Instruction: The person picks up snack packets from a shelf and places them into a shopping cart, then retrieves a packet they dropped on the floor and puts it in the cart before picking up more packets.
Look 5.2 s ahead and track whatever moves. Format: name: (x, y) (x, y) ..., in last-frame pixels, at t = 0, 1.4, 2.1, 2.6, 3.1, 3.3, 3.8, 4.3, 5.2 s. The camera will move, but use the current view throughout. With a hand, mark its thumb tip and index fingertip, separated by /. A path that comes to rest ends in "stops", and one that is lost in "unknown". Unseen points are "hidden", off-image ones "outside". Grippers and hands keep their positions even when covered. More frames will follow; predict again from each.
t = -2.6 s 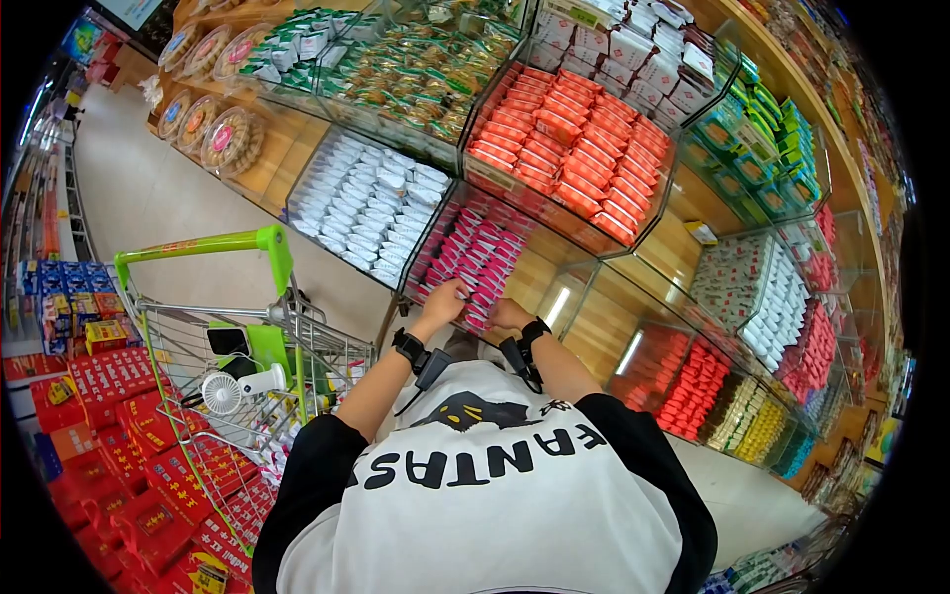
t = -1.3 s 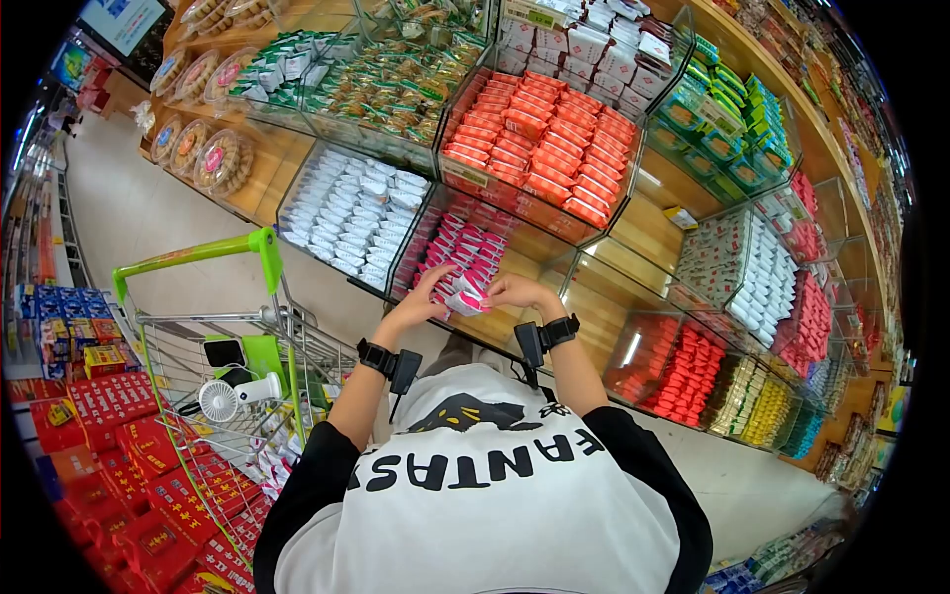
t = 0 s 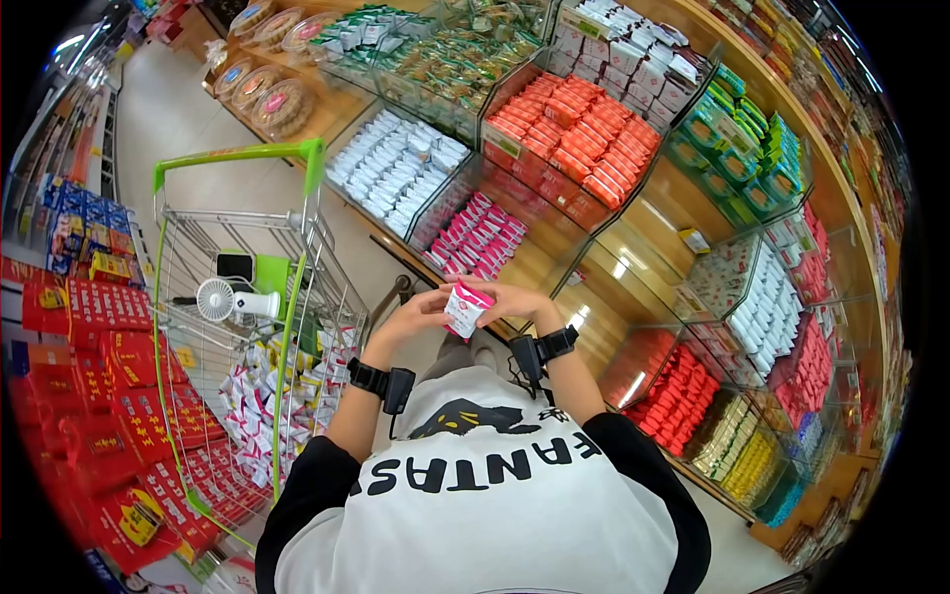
bunch of pink and white snack packets: (466, 309) (336, 370) (247, 412) (225, 433) (237, 450) (235, 452) (238, 451) (239, 448) (246, 444)
left hand: (451, 315)/(462, 292) (336, 386)/(335, 348) (255, 432)/(248, 394) (229, 442)/(225, 426) (233, 463)/(237, 455) (234, 465)/(236, 458) (243, 461)/(248, 458) (243, 455)/(251, 455) (251, 450)/(250, 455)
right hand: (478, 325)/(449, 285) (346, 393)/(314, 371) (254, 433)/(226, 414) (223, 440)/(210, 422) (233, 453)/(229, 436) (229, 452)/(226, 435) (231, 447)/(233, 433) (231, 442)/(234, 433) (243, 436)/(241, 430)

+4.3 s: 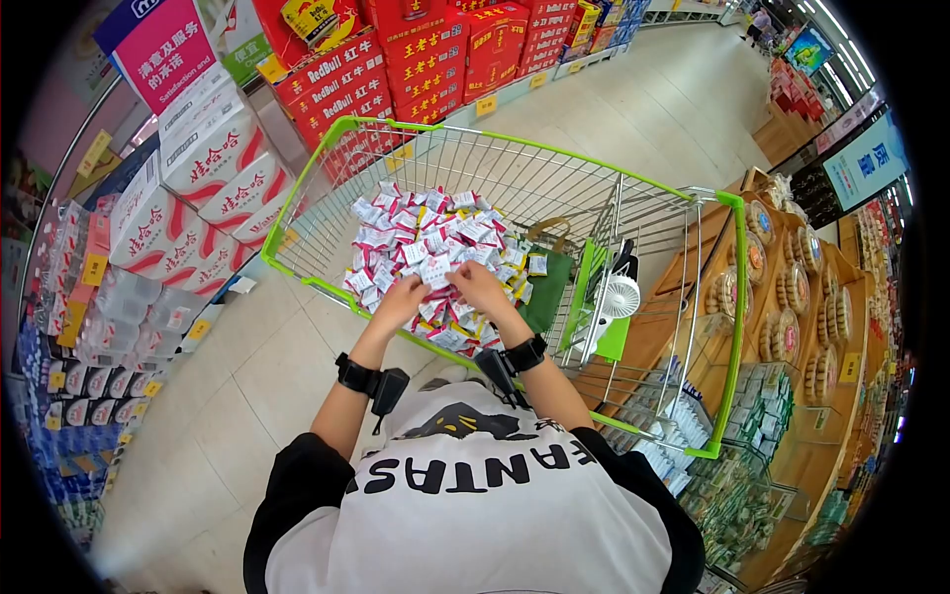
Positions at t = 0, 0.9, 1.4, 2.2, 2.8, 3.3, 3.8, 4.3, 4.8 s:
left hand: (427, 283)/(424, 285) (429, 284)/(418, 272) (406, 281)/(410, 273) (458, 295)/(464, 294) (502, 312)/(510, 311) (530, 346)/(536, 347) (546, 437)/(551, 438) (562, 510)/(564, 509) (583, 543)/(583, 544)
right hand: (447, 272)/(457, 275) (447, 277)/(454, 273) (459, 265)/(463, 241) (474, 297)/(472, 290) (503, 334)/(504, 324) (536, 400)/(537, 390) (550, 482)/(550, 474) (568, 538)/(569, 532) (577, 566)/(578, 560)

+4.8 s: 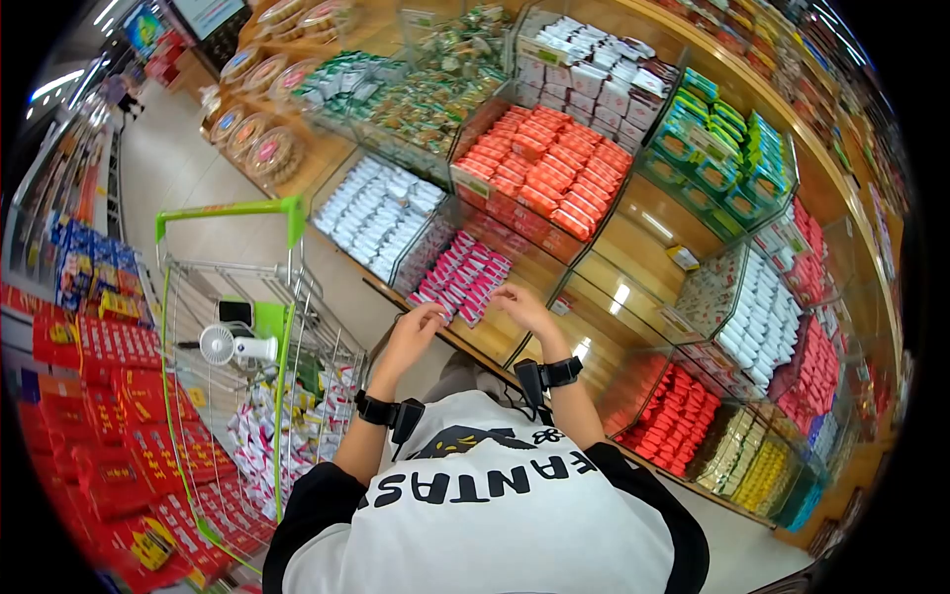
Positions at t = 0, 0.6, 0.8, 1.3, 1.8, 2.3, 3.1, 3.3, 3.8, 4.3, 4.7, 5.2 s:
bunch of pink and white snack packets: hidden hidden hidden hidden hidden hidden hidden hidden (478, 312) (478, 313) (488, 297) (490, 288)
left hand: (436, 315)/(444, 310) (469, 290)/(471, 294) (474, 295)/(475, 296) (474, 289)/(471, 299) (479, 294)/(474, 306) (481, 301)/(479, 312) (481, 300)/(481, 313) (481, 301)/(484, 312) (481, 304)/(480, 318) (491, 297)/(486, 312) (495, 274)/(499, 289) (487, 269)/(492, 267)
right hand: (493, 295)/(490, 293) (500, 270)/(500, 271) (496, 275)/(498, 277) (495, 287)/(497, 294) (503, 294)/(503, 301) (502, 295)/(501, 301) (500, 293)/(500, 301) (503, 290)/(501, 301) (502, 295)/(500, 305) (494, 305)/(494, 310) (490, 308)/(490, 291) (493, 300)/(502, 285)

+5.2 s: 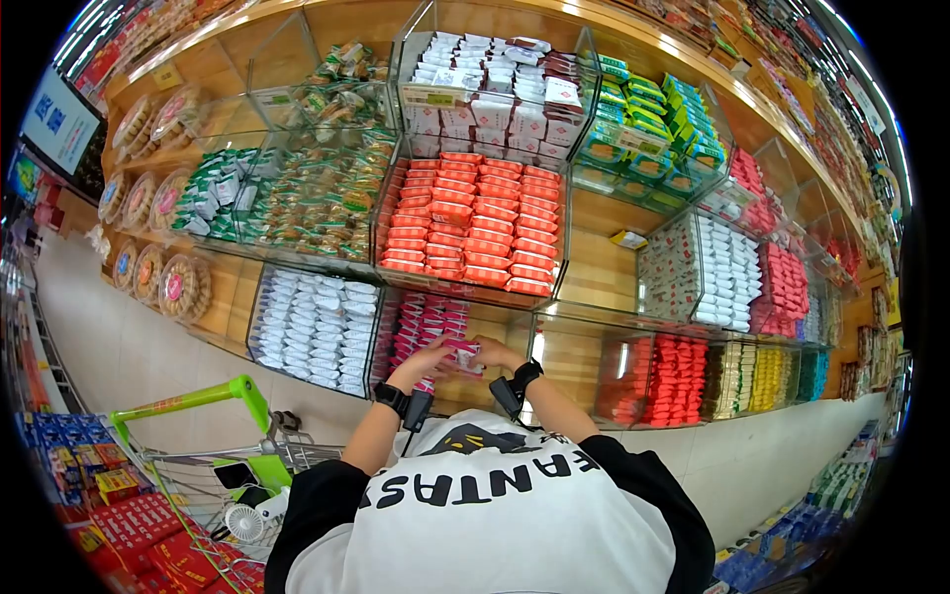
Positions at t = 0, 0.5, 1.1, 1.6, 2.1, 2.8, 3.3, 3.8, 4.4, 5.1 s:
bunch of pink and white snack packets: (462, 356) (454, 347) (440, 358) (422, 403) (423, 472) (421, 484) (379, 537) (355, 578) outside outside
left hand: (453, 345)/(454, 335) (445, 354)/(444, 336) (429, 371)/(424, 347) (420, 416)/(404, 388) (428, 478)/(404, 459) (426, 488)/(403, 473) (385, 535)/(365, 523) (357, 577)/(342, 565) outside outside
right hand: (469, 366)/(469, 344) (458, 356)/(452, 331) (445, 374)/(435, 346) (426, 413)/(426, 385) (436, 473)/(423, 452) (433, 486)/(417, 468) (395, 540)/(383, 524) (371, 575)/(366, 561) outside/(351, 592) outside

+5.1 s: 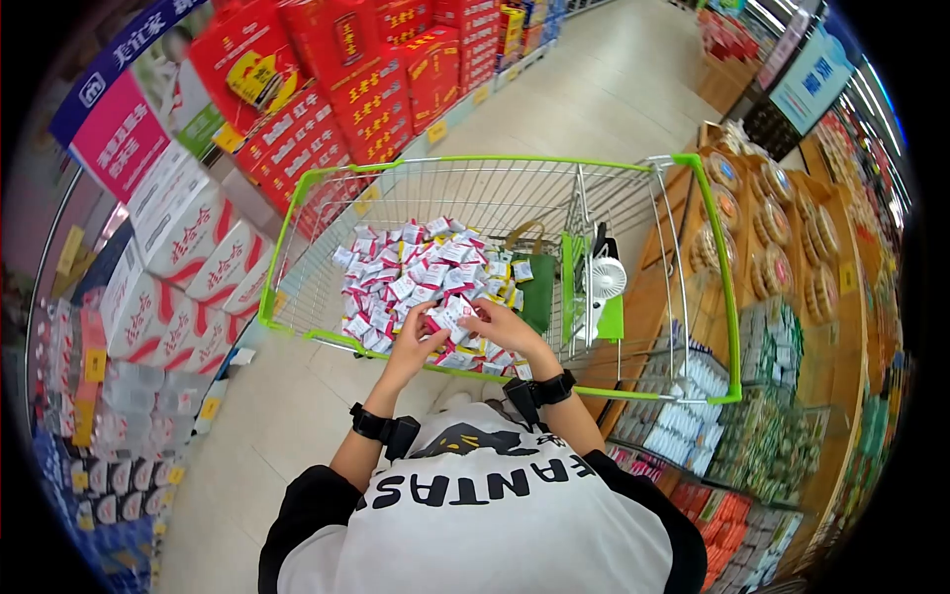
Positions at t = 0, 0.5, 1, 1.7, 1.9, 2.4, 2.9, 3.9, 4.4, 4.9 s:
left hand: (445, 330)/(435, 301) (424, 328)/(411, 311) (428, 332)/(416, 316) (418, 311)/(419, 301) (426, 330)/(431, 333) (429, 324)/(439, 321) (386, 349)/(391, 343) (207, 407)/(212, 402) (183, 383)/(188, 380) (172, 287)/(178, 286)
right hand: (461, 319)/(466, 308) (451, 309)/(456, 305) (453, 316)/(461, 314) (447, 287)/(451, 263) (452, 297)/(451, 285) (452, 314)/(450, 308) (408, 357)/(407, 347) (252, 310)/(255, 282) (266, 232)/(279, 213) (295, 212)/(304, 203)

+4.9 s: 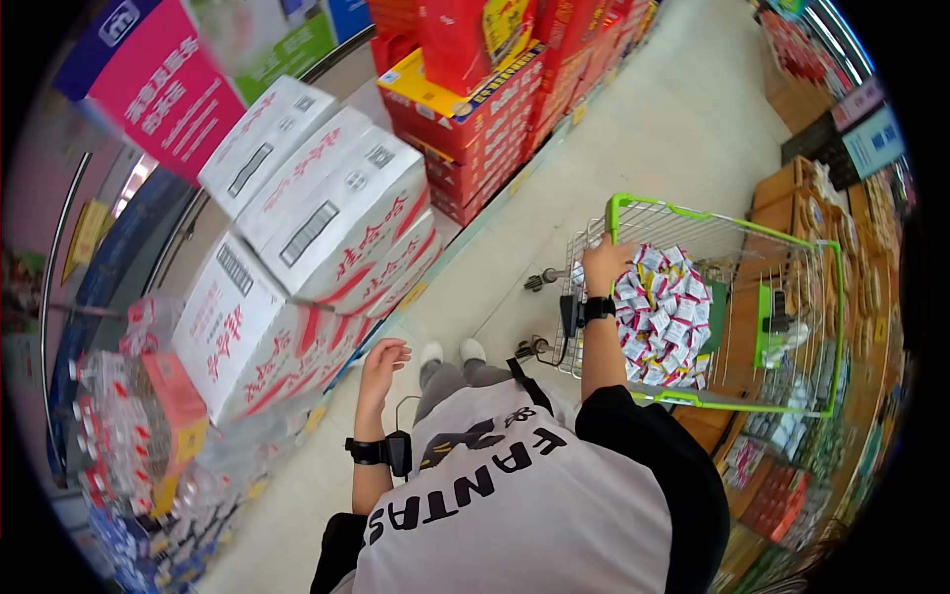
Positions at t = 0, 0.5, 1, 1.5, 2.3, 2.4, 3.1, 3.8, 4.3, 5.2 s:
green-trimmed wire shopping cart: (698, 309) (694, 306) (707, 313) (719, 315) (743, 271) (740, 272) (726, 284) (690, 332) (669, 340) (714, 286)
single pink and white snack packet: hidden hidden (623, 242) (623, 242) (623, 242) (623, 242) (623, 242) (623, 242) (586, 225) (600, 151)
left hand: (394, 344)/(403, 340) (435, 274)/(442, 274) (472, 242)/(477, 245) (577, 213)/(579, 220) (610, 182)/(605, 184) (606, 183)/(601, 185) (613, 212)/(612, 212) (617, 240)/(623, 247) (582, 230)/(583, 231) (595, 157)/(603, 157)
right hand: (594, 240)/(608, 231) (602, 251)/(603, 252) (603, 303)/(606, 304) (588, 309)/(590, 309) (682, 239)/(709, 256) (686, 244)/(702, 259) (692, 266)/(672, 274) (694, 271)/(677, 288) (683, 266)/(668, 289) (676, 267)/(665, 275)

